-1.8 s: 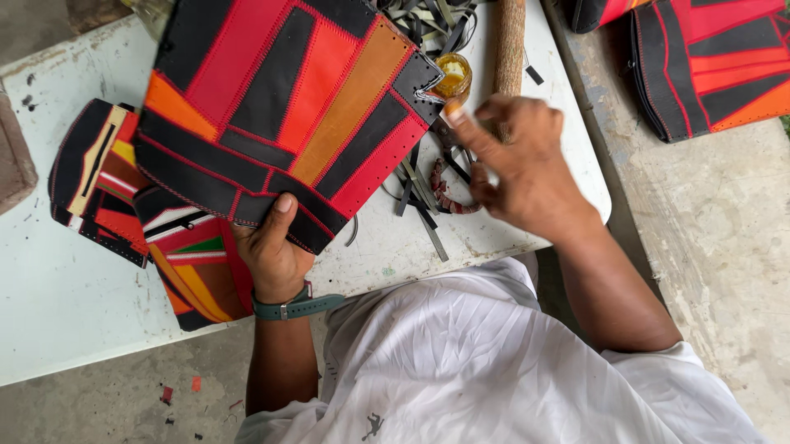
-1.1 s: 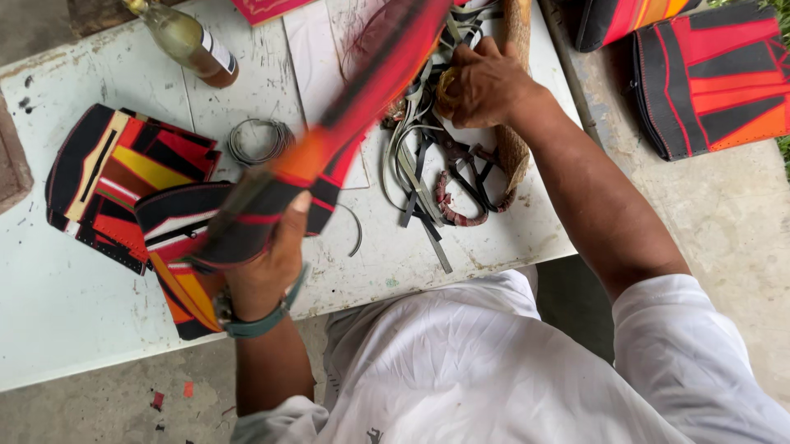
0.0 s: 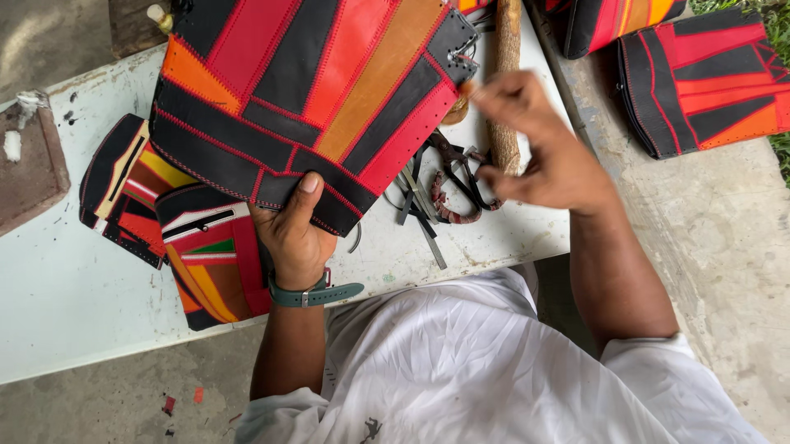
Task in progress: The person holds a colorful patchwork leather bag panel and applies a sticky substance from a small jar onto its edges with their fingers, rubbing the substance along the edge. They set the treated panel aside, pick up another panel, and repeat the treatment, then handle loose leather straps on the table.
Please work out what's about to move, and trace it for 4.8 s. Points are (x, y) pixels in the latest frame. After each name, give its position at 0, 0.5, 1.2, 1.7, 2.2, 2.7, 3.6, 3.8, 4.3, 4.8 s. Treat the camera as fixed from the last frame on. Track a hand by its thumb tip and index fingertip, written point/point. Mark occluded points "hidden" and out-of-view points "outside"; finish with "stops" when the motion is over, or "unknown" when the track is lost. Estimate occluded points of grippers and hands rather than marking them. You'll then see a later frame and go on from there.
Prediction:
patchwork leather panel with tan stripe: (311, 89) (317, 92) (318, 92) (317, 93) (326, 92) (327, 96) (340, 64) (358, 64) (343, 66) (320, 90)
left hand: (313, 179)/(278, 147) (317, 177)/(283, 150) (324, 180)/(288, 150) (332, 167)/(308, 144) (338, 165)/(308, 142) (341, 158)/(309, 133) (312, 144)/(315, 142) (321, 148)/(327, 144) (324, 146)/(326, 144) (299, 159)/(299, 154)
right hand: (484, 185)/(464, 103) (491, 162)/(484, 78) (457, 203)/(436, 133) (453, 216)/(406, 170) (445, 221)/(392, 192) (432, 209)/(392, 200) (461, 124)/(465, 53) (454, 93)/outside (422, 175)/(374, 152) (467, 127)/(456, 108)

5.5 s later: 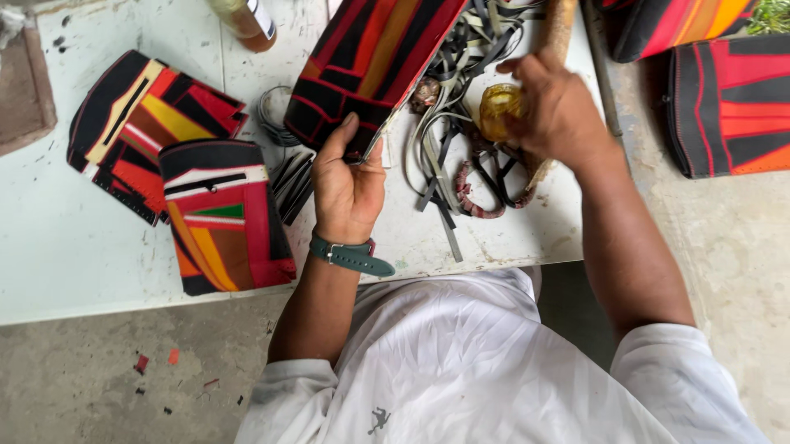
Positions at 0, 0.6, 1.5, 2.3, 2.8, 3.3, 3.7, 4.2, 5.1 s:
patchwork leather panel with tan stripe: (370, 55) (370, 55) (403, 72) (381, 51) (498, 130) outside outside (789, 284) (776, 242)
left hand: (346, 118)/(346, 115) (345, 122)/(346, 117) (356, 145)/(360, 143) (360, 156)/(334, 107) (456, 203)/(456, 143) (784, 182)/outside outside (762, 304)/(761, 268) (697, 297)/(684, 273)
right hand: (503, 122)/(506, 71) (478, 153)/(494, 74) (497, 124)/(485, 74) (527, 148)/(530, 96) outside outside outside outside outside

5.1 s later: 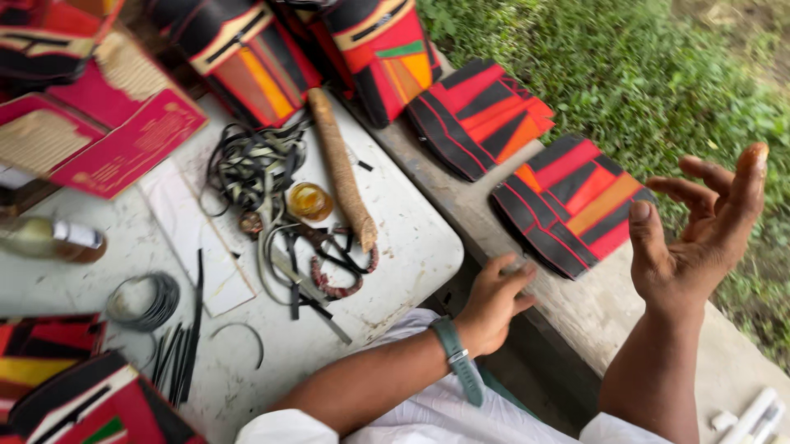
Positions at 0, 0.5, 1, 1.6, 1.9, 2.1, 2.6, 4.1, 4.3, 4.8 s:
orange, red and black patchwork leather panel: (52, 35) hidden hidden outside outside outside (242, 245) (215, 148) (184, 181) (142, 240)
left hand: (528, 267)/(520, 249) (402, 246)/(404, 197) (305, 199)/(302, 161) (105, 64)/(75, 25) outside outside (146, 287)/(132, 279) (256, 318)/(227, 270) (252, 268)/(214, 234) (188, 315)/(147, 303)
right hand: (639, 213)/(748, 172) (389, 221)/(429, 118) (286, 265)/(262, 171) (382, 186)/(415, 105) (417, 181)/(454, 114) (392, 189)/(434, 109) (302, 211)/(328, 79) (271, 174)/(322, 58) (251, 211)/(288, 92) (339, 215)/(322, 199)

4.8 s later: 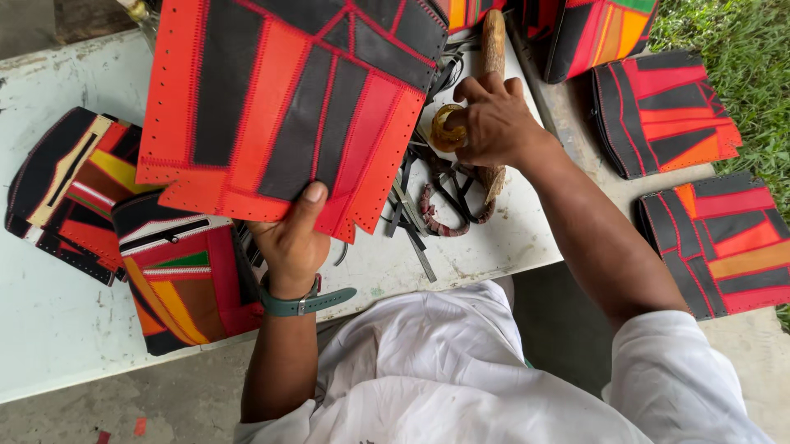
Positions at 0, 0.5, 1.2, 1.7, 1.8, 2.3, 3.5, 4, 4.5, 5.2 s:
orange, red and black patchwork leather panel: (296, 92) (298, 111) (342, 112) (327, 117) (325, 117) (298, 114) (333, 111) (336, 112) (289, 110) (301, 108)
left hand: (319, 186)/(289, 157) (312, 201)/(277, 169) (347, 215)/(319, 177) (335, 219)/(304, 180) (335, 218)/(302, 179) (321, 207)/(292, 176) (342, 205)/(312, 166) (343, 200)/(313, 166) (319, 193)/(284, 168) (323, 191)/(286, 161)
right hand: (464, 156)/(452, 132) (476, 158)/(456, 118) (495, 199)/(509, 90) (499, 181)/(479, 105) (500, 184)/(473, 111) (479, 169)/(463, 132) (494, 206)/(466, 156) (481, 213)/(438, 169) (472, 150)/(461, 128) (473, 152)/(461, 111)

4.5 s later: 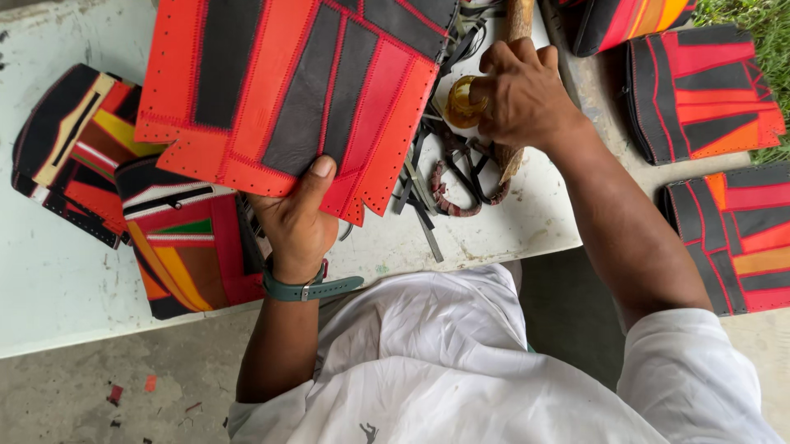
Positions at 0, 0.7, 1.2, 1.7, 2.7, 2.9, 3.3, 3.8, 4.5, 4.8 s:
orange, red and black patchwork leather panel: (296, 72) (309, 69) (326, 63) (339, 58) (330, 61) (328, 57) (329, 62) (326, 72) (351, 68) (370, 83)
left hand: (325, 163)/(290, 135) (330, 161)/(292, 127) (346, 154)/(316, 123) (356, 147)/(323, 114) (356, 144)/(313, 109) (355, 141)/(316, 111) (317, 159)/(294, 112) (306, 156)/(315, 137) (316, 153)/(320, 138) (326, 163)/(335, 146)
right hand: (489, 125)/(479, 101) (490, 126)/(480, 81) (489, 216)/(464, 118) (472, 224)/(438, 150) (469, 215)/(416, 178) (472, 224)/(423, 193) (515, 132)/(502, 89) (484, 141)/(475, 115) (500, 163)/(487, 114) (499, 122)/(497, 32)

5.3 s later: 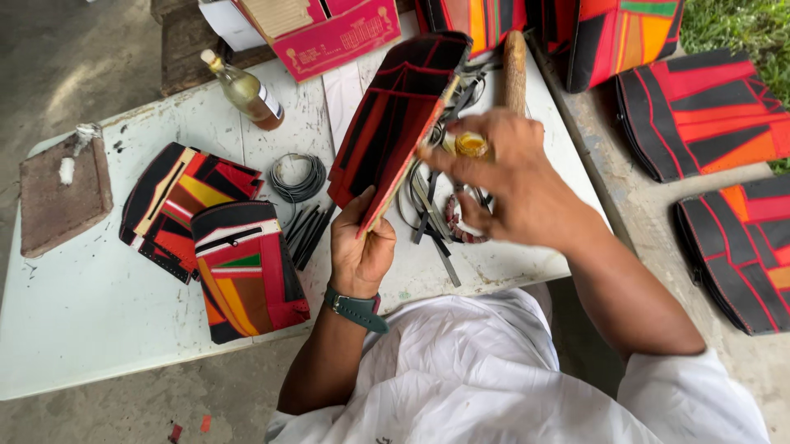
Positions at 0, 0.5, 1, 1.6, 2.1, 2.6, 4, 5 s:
orange, red and black patchwork leather panel: (395, 126) (394, 114) (296, 122) (291, 134) (276, 136) (263, 144) (310, 157) (294, 155)
left hand: (360, 190)/(371, 186) (373, 174)/(382, 167) (338, 197)/(314, 161) (360, 198)/(317, 176) (375, 203)/(344, 174) (368, 210)/(344, 184) (386, 209)/(369, 182) (377, 204)/(354, 177)
right hand: (476, 190)/(437, 147) (453, 214)/(411, 184) (506, 169)/(484, 136) (521, 170)/(488, 146) (460, 315)/(446, 213) (451, 299)/(427, 206) (468, 244)/(418, 203) (491, 248)/(460, 212)

